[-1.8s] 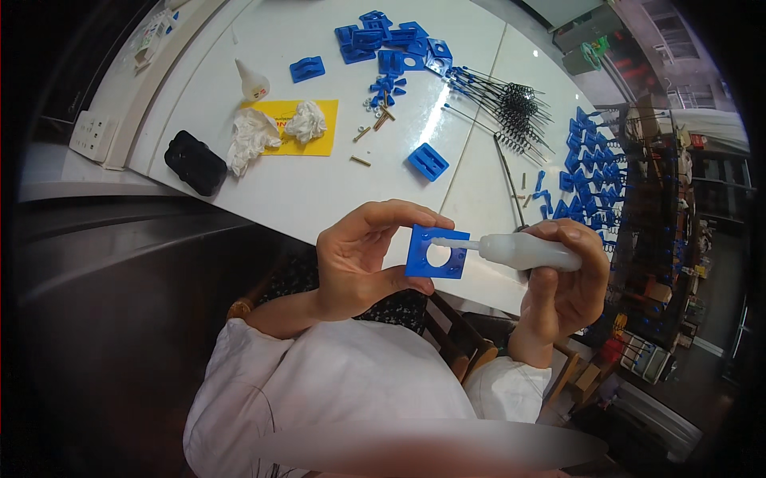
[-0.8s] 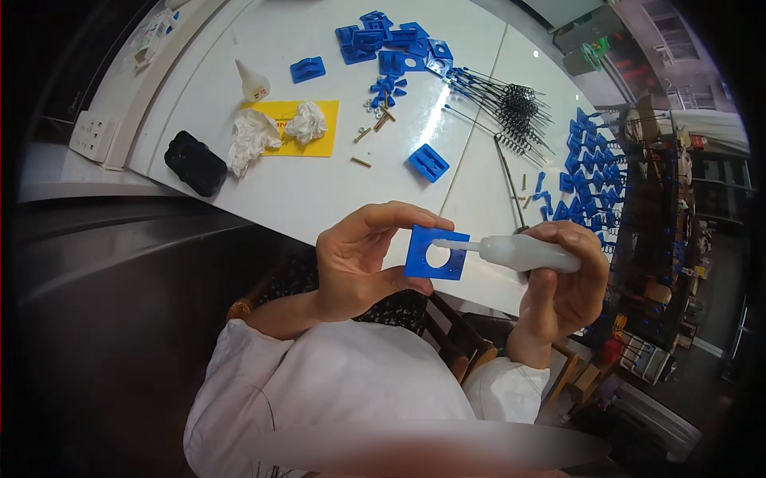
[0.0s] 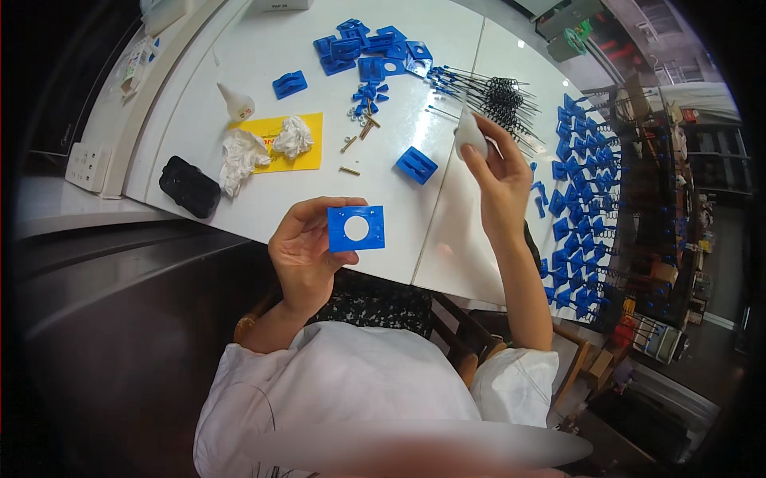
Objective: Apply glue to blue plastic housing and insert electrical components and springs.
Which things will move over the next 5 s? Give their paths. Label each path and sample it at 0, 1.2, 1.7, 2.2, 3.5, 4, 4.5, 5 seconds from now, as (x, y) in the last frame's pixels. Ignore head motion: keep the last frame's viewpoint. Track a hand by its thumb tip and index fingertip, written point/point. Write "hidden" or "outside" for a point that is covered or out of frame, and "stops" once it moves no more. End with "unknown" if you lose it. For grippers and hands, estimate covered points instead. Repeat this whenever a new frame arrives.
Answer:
translucent white glue bottle: (469, 136) (419, 111) stops
blue plastic plate with round hole: (357, 228) (433, 250) (474, 244) (483, 224) (463, 233) (441, 235) (427, 238) (427, 238)
blue slotted plastic housing: (416, 165) (416, 165) (416, 165) (411, 177) (418, 227) (419, 234) stops
left hand: (355, 263)/(333, 201) (433, 280)/(417, 224) (435, 265)/(432, 189) (399, 194)/(420, 161) (407, 244)/(410, 199) (414, 248)/(419, 213) (411, 246)/(414, 216) (403, 245)/(407, 217)
right hand: (461, 148)/(471, 119) (442, 282)/(431, 217) (486, 267)/(470, 214) (504, 239)/(476, 200) (480, 242)/(448, 212) (436, 257)/(451, 217) unknown

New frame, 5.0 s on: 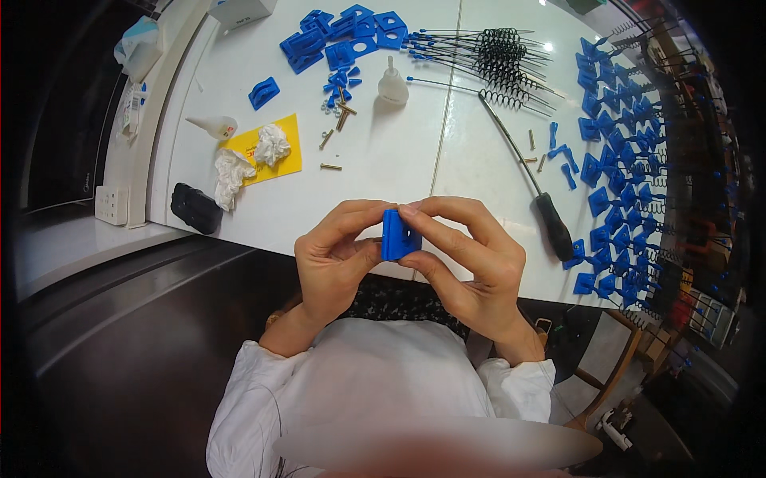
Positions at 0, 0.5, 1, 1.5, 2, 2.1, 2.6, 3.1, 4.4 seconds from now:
blue plastic plate with round hole: (407, 233) (404, 235) (402, 240) (404, 240) (379, 226) (390, 224) (397, 258) (406, 256) (396, 149)
blue slotted plastic housing: (389, 235) (386, 236) (385, 242) (387, 241) (369, 225) (374, 224) (393, 249) (394, 254) (392, 146)
left hand: (386, 242)/(385, 210) (378, 248)/(382, 210) (379, 250)/(380, 216) (383, 248)/(385, 217) (374, 238)/(378, 201) (376, 238)/(378, 200) (385, 271)/(381, 226) (388, 260)/(395, 233) (315, 209)/(309, 182)
right hand: (411, 257)/(408, 213) (406, 259)/(403, 215) (403, 265)/(399, 218) (402, 271)/(404, 218) (410, 276)/(389, 229) (410, 277)/(388, 232) (402, 288)/(440, 219) (405, 290)/(417, 247) (399, 165)/(398, 127)

